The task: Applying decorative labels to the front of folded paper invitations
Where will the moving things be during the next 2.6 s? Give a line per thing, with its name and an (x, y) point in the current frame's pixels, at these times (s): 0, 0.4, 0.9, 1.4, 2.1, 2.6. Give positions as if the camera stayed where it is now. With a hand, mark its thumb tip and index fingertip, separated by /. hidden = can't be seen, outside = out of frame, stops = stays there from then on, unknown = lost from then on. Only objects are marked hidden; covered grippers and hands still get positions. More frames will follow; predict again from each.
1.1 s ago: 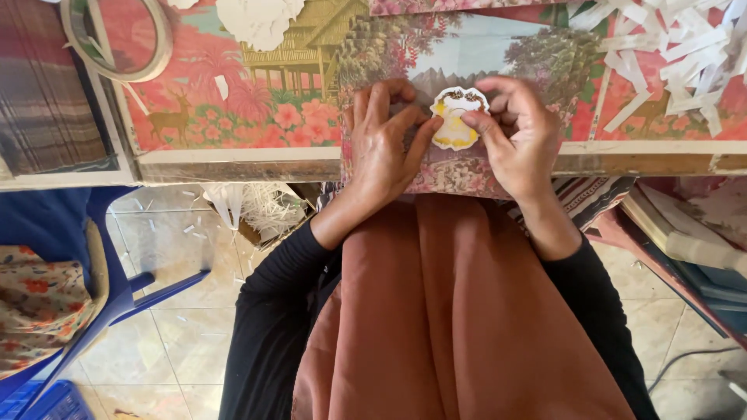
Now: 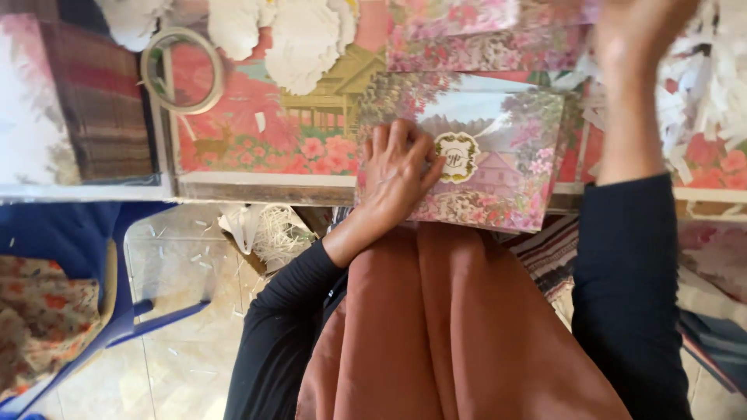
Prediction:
folded floral landscape invitation: (519, 12) (510, 123) (465, 150) stops
white and gold scalloped label: hidden hidden (232, 26) (484, 154) (527, 167) (533, 165)
left hand: (442, 158)/(426, 156) (370, 129)/(376, 122) (235, 37)/(212, 26) (480, 166)/(484, 156) (523, 179)/(527, 172) (519, 181)/(527, 163)
right hand: outside (595, 172)/(607, 158) (565, 185)/(595, 173) (501, 143)/(505, 128) (546, 166)/(543, 154) (568, 159)/(568, 146)

